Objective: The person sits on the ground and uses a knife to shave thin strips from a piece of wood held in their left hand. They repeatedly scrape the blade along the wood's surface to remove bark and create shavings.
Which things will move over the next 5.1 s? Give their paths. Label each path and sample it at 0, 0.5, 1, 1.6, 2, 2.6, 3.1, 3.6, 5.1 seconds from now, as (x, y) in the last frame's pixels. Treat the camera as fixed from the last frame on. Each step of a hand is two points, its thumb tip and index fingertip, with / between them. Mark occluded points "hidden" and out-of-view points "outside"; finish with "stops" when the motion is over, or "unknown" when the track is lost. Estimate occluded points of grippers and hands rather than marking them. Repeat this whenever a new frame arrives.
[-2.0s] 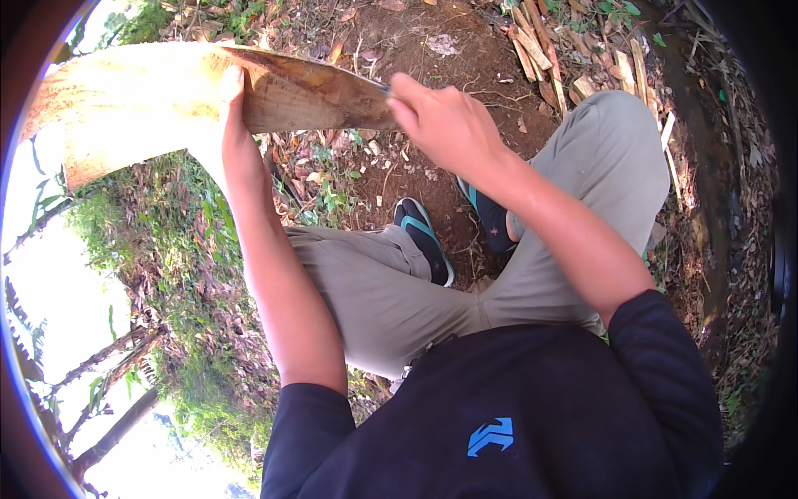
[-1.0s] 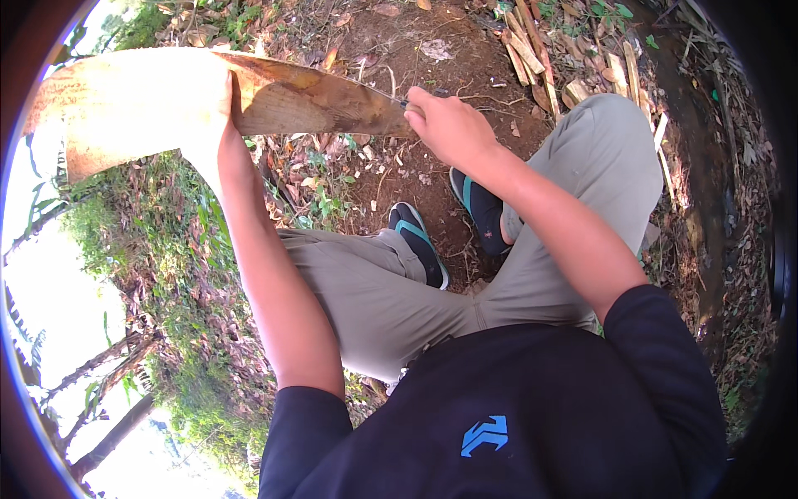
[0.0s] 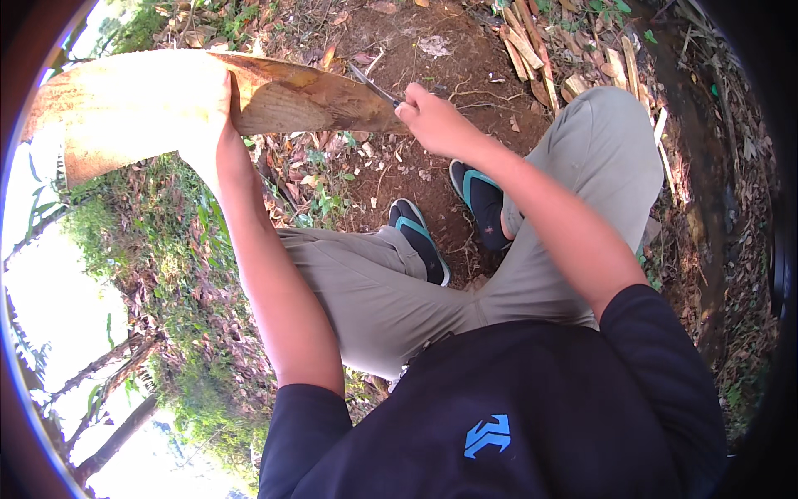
small knife: (389, 99) (405, 104) (386, 99) (386, 101) (374, 97) (382, 96) (397, 101) (379, 95) (376, 95)
left hand: (226, 79)/(204, 78) (229, 82)/(219, 80) (222, 83)/(207, 79) (220, 82)/(203, 79) (226, 82)/(229, 76) (233, 79)/(231, 70) (226, 86)/(227, 74) (240, 79)/(231, 74) (232, 78)/(225, 69)

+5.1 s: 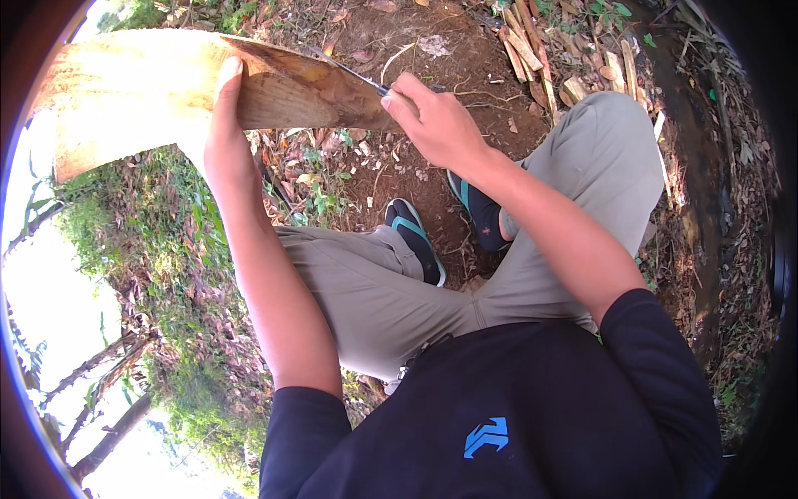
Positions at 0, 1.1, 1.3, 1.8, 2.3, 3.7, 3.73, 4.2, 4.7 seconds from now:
small knife: (380, 90) (410, 107) (404, 103) (413, 103) (397, 97) (401, 101) (403, 100) (413, 107) (412, 104)
right hand: (398, 103)/(410, 105) (417, 114)/(426, 112) (413, 112)/(423, 113) (409, 110)/(417, 107) (404, 107)/(416, 108) (413, 109)/(423, 119) stops

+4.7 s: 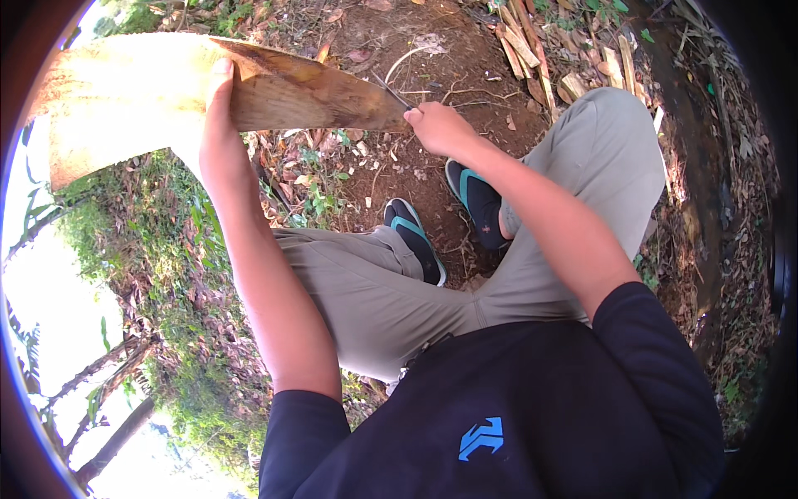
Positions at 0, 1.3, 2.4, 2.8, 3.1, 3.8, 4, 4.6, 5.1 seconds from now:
notched wooden plank: (191, 80) (186, 90) (170, 112) (184, 104) (190, 101) (193, 97) (188, 105) (193, 97) (194, 95)
small knife: (404, 105) (400, 104) (376, 105) (377, 105) (398, 111) (404, 107) (395, 107) (402, 108) (396, 103)
left hand: (222, 78)/(224, 63) (213, 79)/(206, 74) (174, 106)/(174, 103) (200, 88)/(178, 84) (211, 90)/(185, 89) (214, 86)/(185, 85) (211, 89)/(184, 89) (219, 82)/(182, 80) (223, 77)/(187, 77)
right hand: (406, 109)/(416, 119) (409, 113)/(417, 121) (391, 113)/(399, 118) (390, 115)/(397, 118) (409, 121)/(419, 125) (403, 115)/(412, 117) stops

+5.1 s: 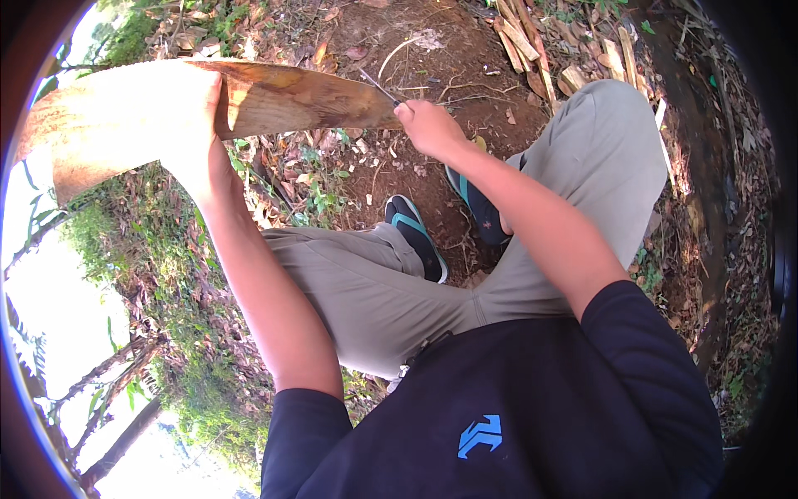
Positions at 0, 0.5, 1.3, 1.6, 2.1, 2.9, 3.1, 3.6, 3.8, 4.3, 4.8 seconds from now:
notched wooden plank: (188, 100) (185, 104) (183, 105) (190, 112) (164, 104) (180, 93) (178, 92) (166, 97) (162, 102) (184, 109) (180, 106)
small knife: (393, 100) (396, 102) (394, 103) (388, 102) (390, 93) (401, 109) (390, 104) (389, 103) (391, 107) (396, 110) (374, 102)
left hand: (216, 81)/(181, 82) (206, 90)/(180, 88) (201, 94)/(182, 91) (215, 114)/(210, 113) (222, 86)/(206, 95) (234, 92)/(212, 109) (232, 92)/(217, 104) (226, 92)/(212, 93) (220, 91)/(210, 93) stops
right hand: (398, 108)/(406, 115) (402, 112)/(408, 117) (403, 108)/(406, 119) (401, 108)/(410, 112) (402, 99)/(413, 100) (410, 120)/(420, 109) (403, 116)/(410, 104) (400, 116)/(408, 103) (400, 118)/(409, 108) (403, 111)/(409, 115) (382, 115)/(395, 113)

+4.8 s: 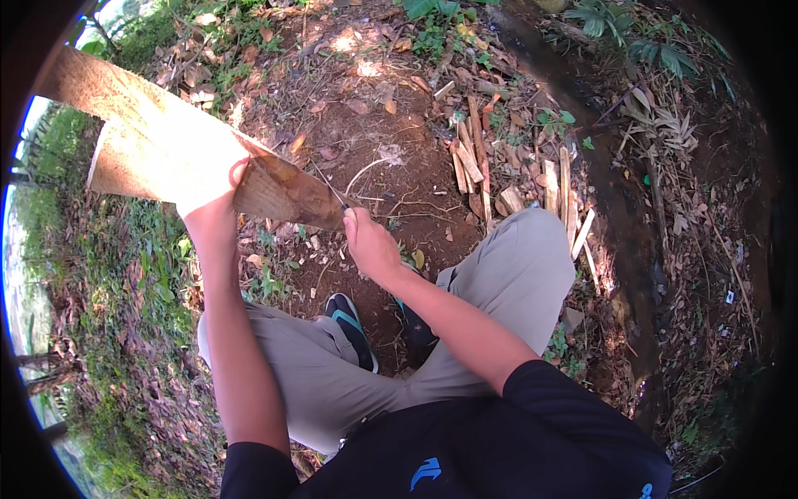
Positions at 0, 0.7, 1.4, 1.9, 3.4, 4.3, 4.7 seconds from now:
small knife: (344, 207) (348, 207) (346, 210) (353, 212) (361, 213) (358, 214) (367, 225)
left hand: (240, 164)/(224, 158) (232, 166)/(228, 159) (222, 167)/(216, 158) (227, 160)/(222, 150) (246, 155)/(238, 149) (242, 159)/(230, 149) (253, 161)/(242, 151)
right hand: (349, 220)/(358, 220) (356, 222)/(365, 220) (353, 223)/(360, 225) (356, 223)/(363, 226) (361, 225)/(365, 238) (358, 227)/(367, 232) (371, 233)/(379, 234)

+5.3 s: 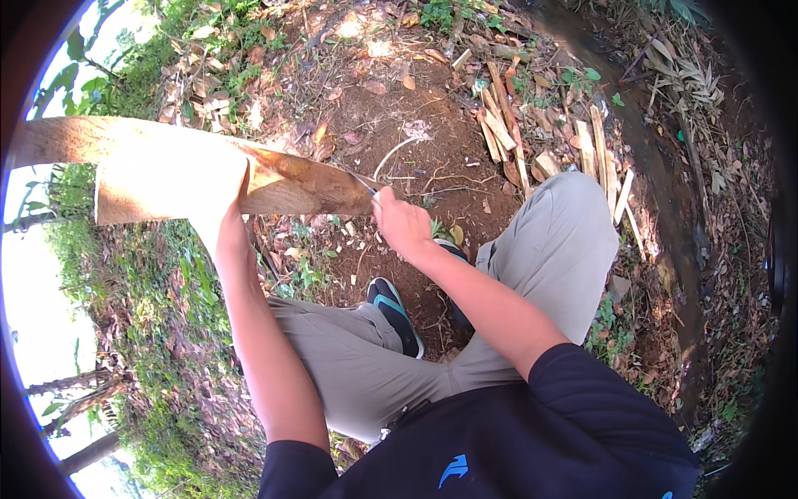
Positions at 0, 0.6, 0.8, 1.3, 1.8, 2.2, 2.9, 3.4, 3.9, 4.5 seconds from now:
notched wooden plank: (212, 172) (214, 165) (213, 169) (215, 162) (226, 155) (228, 163) (284, 173) (303, 165) (293, 171) (285, 174)
small knife: (372, 192) (375, 190) (394, 202) (387, 203) (398, 197) (387, 194) (389, 194) (405, 197) (385, 186) (397, 194)
left hand: (234, 177)/(232, 166) (241, 168)/(232, 163) (242, 166)/(236, 159) (247, 165)/(240, 154) (261, 155)/(248, 152) (261, 166)/(248, 161) (241, 181)/(243, 186) (246, 182)/(245, 184) (245, 181)/(247, 185) (259, 172)/(253, 172)
right hand: (382, 206)/(394, 206) (380, 208)/(388, 206) (400, 210)/(404, 208) (393, 220)/(399, 219) (406, 215)/(412, 214) (392, 209)/(405, 205) (392, 209)/(403, 203) (412, 212)/(418, 209) (401, 204)/(406, 198) (402, 209)/(410, 203)

